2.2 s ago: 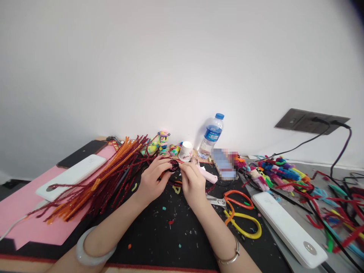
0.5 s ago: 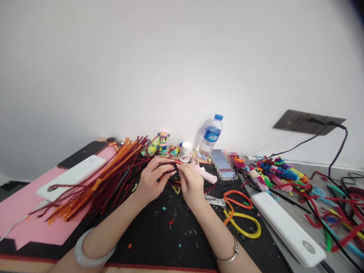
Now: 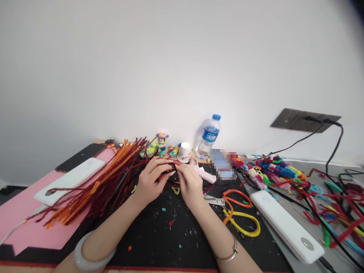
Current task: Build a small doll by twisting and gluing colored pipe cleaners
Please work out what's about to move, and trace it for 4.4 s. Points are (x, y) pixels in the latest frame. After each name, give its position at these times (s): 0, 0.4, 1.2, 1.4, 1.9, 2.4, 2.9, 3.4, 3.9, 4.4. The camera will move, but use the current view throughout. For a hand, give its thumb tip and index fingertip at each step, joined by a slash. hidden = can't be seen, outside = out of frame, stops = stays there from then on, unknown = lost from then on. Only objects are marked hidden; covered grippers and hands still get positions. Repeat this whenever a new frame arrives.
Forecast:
dark red, yellow and orange pipe cleaner doll: (173, 172) (172, 172) (164, 170) (161, 172) (161, 180) (162, 206) (161, 207) (161, 205) (159, 204) (160, 191)
left hand: (169, 172)/(173, 169) (169, 172)/(173, 168) (162, 167)/(165, 163) (161, 164)/(162, 161) (157, 156)/(155, 157) (176, 177)/(173, 178) (176, 178)/(174, 178) (175, 178)/(174, 178) (173, 175)/(171, 175) (166, 166)/(164, 166)
right hand: (180, 172)/(172, 167) (180, 172)/(173, 167) (193, 169)/(193, 155) (200, 173)/(204, 157) (196, 168)/(196, 158) (179, 179)/(179, 181) (180, 173)/(180, 181) (179, 173)/(182, 178) (187, 167)/(183, 175) (240, 199)/(232, 194)

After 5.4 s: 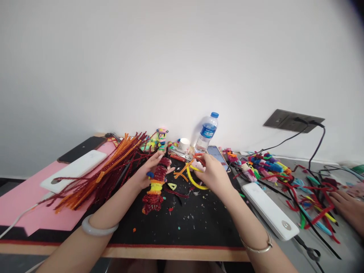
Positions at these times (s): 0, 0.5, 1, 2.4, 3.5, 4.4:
dark red, yellow and orange pipe cleaner doll: (156, 186) (160, 189) (164, 180) (157, 188) stops
scissors with orange and yellow handles: (194, 168) (190, 161) (195, 165) (190, 178) stops
left hand: (163, 157)/(163, 156) (169, 162)/(167, 160) (165, 155)/(163, 156) (171, 163)/(168, 162) (169, 163)/(171, 158) (169, 161)/(170, 160)
right hand: (199, 169)/(199, 162) (197, 163)/(198, 158) (193, 168)/(197, 167) (188, 182)/(193, 177) (188, 180)/(196, 180) (189, 183)/(196, 179)

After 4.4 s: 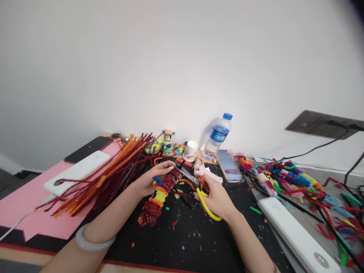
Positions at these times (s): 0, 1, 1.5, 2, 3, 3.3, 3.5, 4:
dark red, yellow and orange pipe cleaner doll: (159, 196) (159, 198) (161, 190) (172, 208) (174, 206) (180, 197) (181, 196) (184, 191)
scissors with orange and yellow handles: (199, 188) (199, 188) (200, 190) (193, 196) stops
left hand: (174, 169)/(175, 166) (174, 171)/(175, 169) (168, 161)/(169, 157) (181, 177)/(182, 169) (185, 178)/(184, 171) (185, 175)/(182, 165) (182, 171)/(185, 168) (181, 170)/(184, 166)
right hand: (196, 193)/(204, 189) (198, 191)/(206, 193) (199, 193)/(203, 191) (197, 194)/(192, 173) (192, 195)/(189, 177) (179, 199)/(189, 170) (179, 200)/(190, 168) (182, 196)/(190, 172)

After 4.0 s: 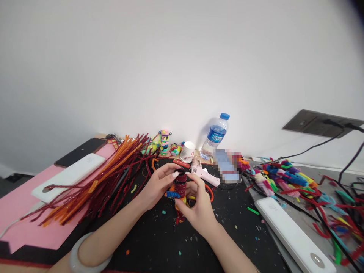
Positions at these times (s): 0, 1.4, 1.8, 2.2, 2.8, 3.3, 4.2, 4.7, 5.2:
dark red, yellow and orange pipe cleaner doll: (180, 195) (195, 196) (200, 193) (199, 176) (199, 174) (197, 174) (202, 177) stops
left hand: (177, 174)/(180, 169) (174, 171)/(178, 161) (179, 179)/(182, 167) (180, 182)/(177, 170) (179, 178)/(178, 185) (178, 177)/(176, 187) (180, 179)/(179, 188) stops
right hand: (178, 200)/(187, 175) (202, 187)/(192, 175) (205, 182)/(190, 186) (224, 170)/(197, 179) (200, 182)/(204, 183) (195, 186)/(200, 181) (190, 184)/(197, 192) unknown

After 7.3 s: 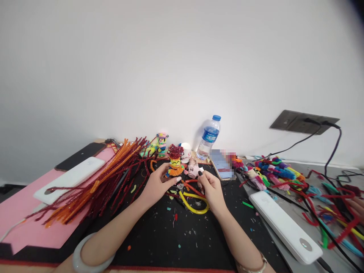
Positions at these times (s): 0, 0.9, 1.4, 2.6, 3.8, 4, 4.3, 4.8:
dark red, yellow and orange pipe cleaner doll: (175, 165) (159, 156) (161, 155) (185, 176) (169, 164) (169, 164) (164, 164) (163, 162)
left hand: (180, 177)/(178, 166) (169, 165)/(164, 158) (169, 165)/(165, 158) (186, 190)/(187, 180) (164, 162)/(171, 163) (163, 161)/(170, 162) (159, 160)/(168, 163) (157, 158)/(165, 161)
right hand: (200, 173)/(202, 186) (198, 176)/(198, 182) (201, 172)/(201, 182) (189, 185)/(192, 181) (205, 179)/(203, 169) (205, 179)/(203, 169) (204, 179)/(203, 168) (204, 176)/(201, 164)

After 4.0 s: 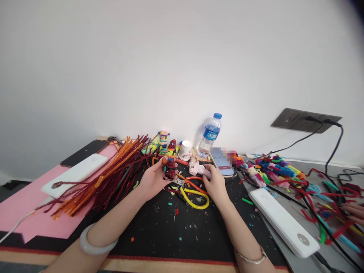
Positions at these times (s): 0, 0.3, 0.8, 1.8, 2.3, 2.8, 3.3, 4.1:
dark red, yellow and orange pipe cleaner doll: (171, 161) (166, 161) (164, 159) (170, 155) (171, 155) (168, 153) (168, 153) (170, 151)
left hand: (164, 158)/(171, 159) (161, 157)/(170, 159) (159, 154)/(167, 157) (175, 166)/(173, 156) (174, 166)/(173, 156) (173, 163)/(172, 155) stops
right hand: (206, 176)/(204, 166) (205, 176)/(204, 165) (205, 173)/(202, 162) (196, 178)/(191, 171) (195, 177)/(190, 170) (196, 179)/(190, 172) (194, 178)/(190, 173) (195, 178)/(190, 169)

